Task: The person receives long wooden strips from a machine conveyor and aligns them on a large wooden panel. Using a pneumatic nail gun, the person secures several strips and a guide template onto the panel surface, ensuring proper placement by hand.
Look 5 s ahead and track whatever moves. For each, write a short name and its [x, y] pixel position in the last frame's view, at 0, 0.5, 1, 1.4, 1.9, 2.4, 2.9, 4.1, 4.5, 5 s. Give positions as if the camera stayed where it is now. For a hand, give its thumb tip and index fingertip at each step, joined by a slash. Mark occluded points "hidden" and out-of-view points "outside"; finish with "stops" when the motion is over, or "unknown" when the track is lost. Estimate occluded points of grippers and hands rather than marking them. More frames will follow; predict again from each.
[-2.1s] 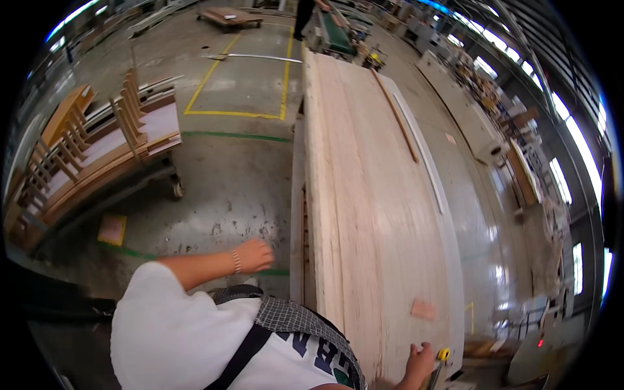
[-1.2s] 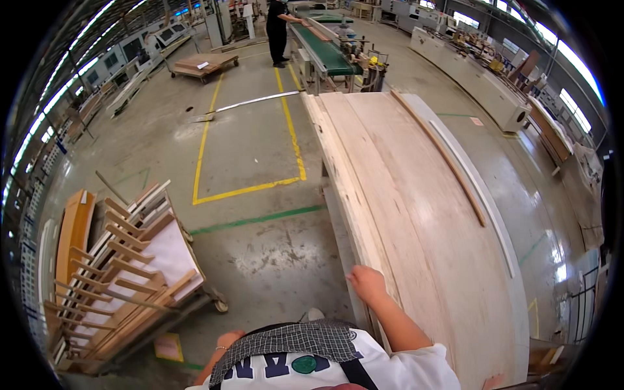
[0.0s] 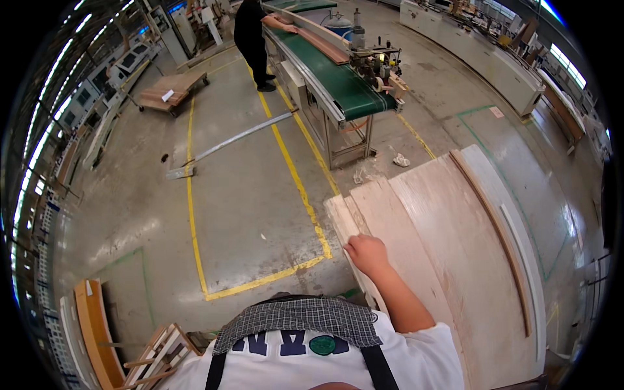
left hand: [244, 321]/[241, 321] [225, 239]/[222, 238] [268, 140]/[266, 142] [325, 96]/[328, 92] [357, 112]/[365, 105] [326, 121]/[330, 119] [274, 166]/[274, 168] [282, 131]/[281, 133] [287, 132]/[286, 133] [291, 131]/[290, 132]
right hand: [347, 247]/[354, 248] [332, 193]/[337, 197] [347, 133]/[351, 137] [338, 130]/[340, 135] [335, 133]/[336, 143] [363, 137]/[367, 143] [353, 124]/[355, 126] [333, 129]/[335, 138] [339, 131]/[341, 139] [352, 142]/[355, 148]

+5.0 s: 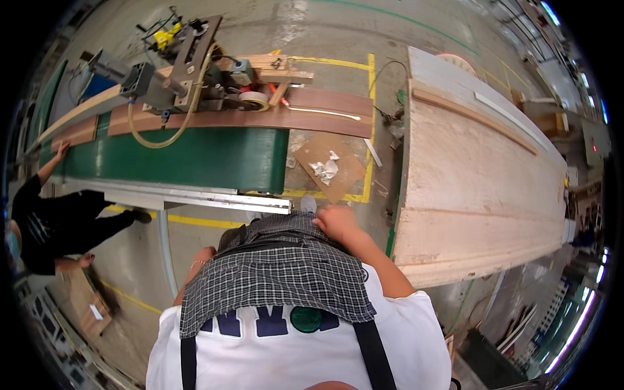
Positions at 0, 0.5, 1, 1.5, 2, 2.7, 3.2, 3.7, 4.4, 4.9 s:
wide reddish-brown wooden board: [239, 117] [239, 117] [239, 117] [239, 117] [307, 100] [313, 98] [323, 98] [330, 99] [349, 101] [368, 103]
left hand: [215, 254]/[213, 254] [211, 253]/[211, 249] [218, 238]/[220, 231] [221, 254]/[220, 254] unknown
right hand: [315, 223]/[323, 221] [310, 212]/[318, 210] [322, 208]/[327, 205] [338, 143]/[337, 143] [350, 126]/[344, 129] [373, 129]/[365, 131] [358, 124]/[353, 126] [342, 123]/[335, 123] [352, 122]/[349, 121] [359, 122]/[357, 120]

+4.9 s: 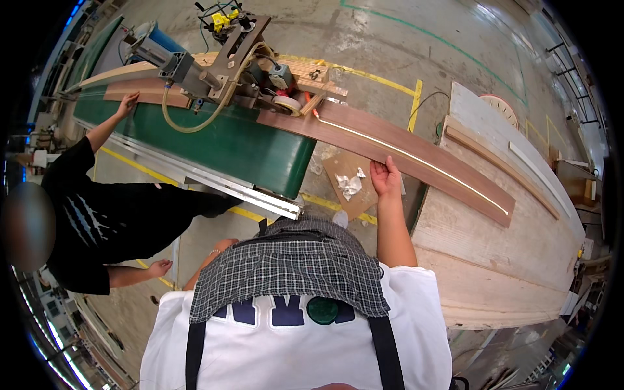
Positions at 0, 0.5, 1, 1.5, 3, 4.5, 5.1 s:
wide reddish-brown wooden board: [395, 146] [409, 154] [421, 157] [447, 168] [444, 274] [468, 287] [468, 287]
long narrow wooden strip: [509, 171] [509, 171] [509, 171] [509, 171] [509, 171] [522, 214] [481, 299]
left hand: [238, 248]/[236, 246] [185, 250]/[194, 249] [195, 254]/[204, 250] [233, 253]/[230, 251] [350, 269]/[350, 270] [443, 329]/[439, 323] [473, 311]/[486, 298]
right hand: [388, 157]/[386, 154] [405, 163]/[404, 159] [402, 160]/[403, 153] [443, 183]/[445, 176] [491, 299]/[488, 294] [527, 220]/[526, 217] [517, 314]/[515, 310]

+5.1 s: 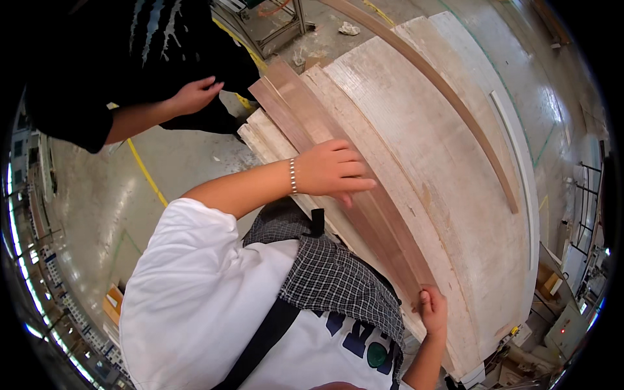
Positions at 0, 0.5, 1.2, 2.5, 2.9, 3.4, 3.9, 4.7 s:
wide reddish-brown wooden board: [366, 190] [366, 190] [366, 190] [370, 211] [364, 190] [378, 216] [415, 260] [472, 344]
long narrow wooden strip: [371, 205] [364, 205] [384, 237] [372, 217] [364, 197] [378, 222] [408, 262] [469, 350]
left hand: [347, 202]/[373, 183] [327, 183]/[342, 165] [316, 161]/[331, 144] [324, 160]/[341, 136] [340, 167]/[351, 140] [329, 160]/[346, 143] [380, 255]/[416, 246] [453, 336]/[471, 330]
right hand: [420, 292]/[419, 288] [406, 288]/[418, 276] [391, 265]/[404, 256] [409, 256]/[426, 251] [414, 260]/[425, 252] [410, 257]/[418, 254] [410, 307]/[427, 301] [384, 375]/[388, 377]

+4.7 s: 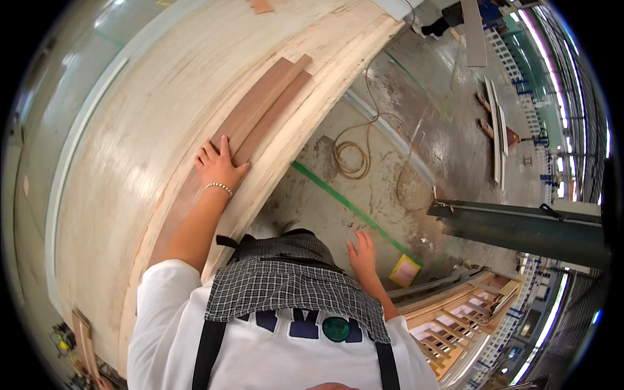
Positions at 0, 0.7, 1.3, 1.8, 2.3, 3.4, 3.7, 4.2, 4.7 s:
wide reddish-brown wooden board: [210, 166] [258, 102] [275, 85] [267, 83] stops
long narrow wooden strip: [219, 166] [263, 105] [279, 92] [271, 89] stops
pneumatic nail gun: hidden hidden outside outside outside [358, 8] [347, 9] stops
left hand: [243, 166]/[222, 137] [253, 107]/[231, 100] [295, 79]/[274, 71] [314, 57]/[290, 57] [311, 54]/[291, 52] [312, 49]/[301, 45] [313, 49]/[303, 45] [318, 47]/[307, 43] [319, 47]/[307, 44]
right hand: [347, 243]/[355, 230] [375, 82]/[374, 74] outside outside outside [375, 22]/[369, 19] [365, 22]/[358, 19] [367, 15]/[353, 12] [367, 14]/[353, 12]

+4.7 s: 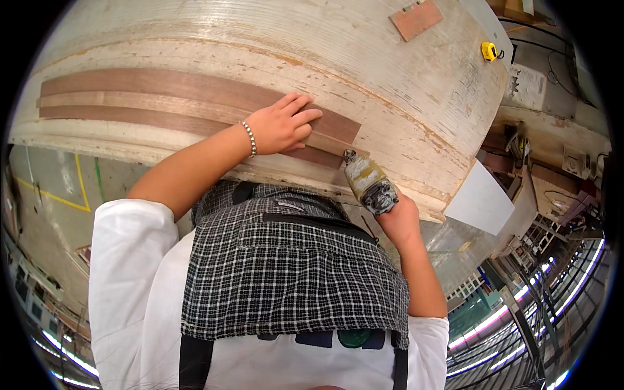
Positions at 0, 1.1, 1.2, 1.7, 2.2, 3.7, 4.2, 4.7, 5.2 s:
wide reddish-brown wooden board: [200, 104] [200, 104] [200, 104] [200, 104] [200, 104] [150, 62] [136, 37] [82, 78] [88, 33]
long narrow wooden strip: [203, 110] [203, 110] [203, 110] [203, 110] hidden [157, 69] [142, 43] [94, 83] [101, 38]
pneumatic nail gun: [371, 182] [330, 231] [295, 202] [85, 141] [45, 84] [127, 182] [133, 182] [177, 221] [234, 197]
left hand: [300, 145]/[301, 128] [206, 82]/[203, 51] [150, 66]/[138, 46] [70, 69]/[65, 62] [65, 70]/[69, 61] [112, 67]/[117, 52] [125, 51]/[143, 8] [74, 87]/[83, 51] [82, 48]/[79, 32]
right hand: [376, 207]/[381, 186] [323, 250]/[330, 240] [300, 233]/[308, 219] [117, 173]/[123, 141] [56, 101]/[63, 92] [136, 204]/[158, 188] [140, 195]/[166, 190] [174, 227]/[193, 225] [223, 207]/[257, 200]

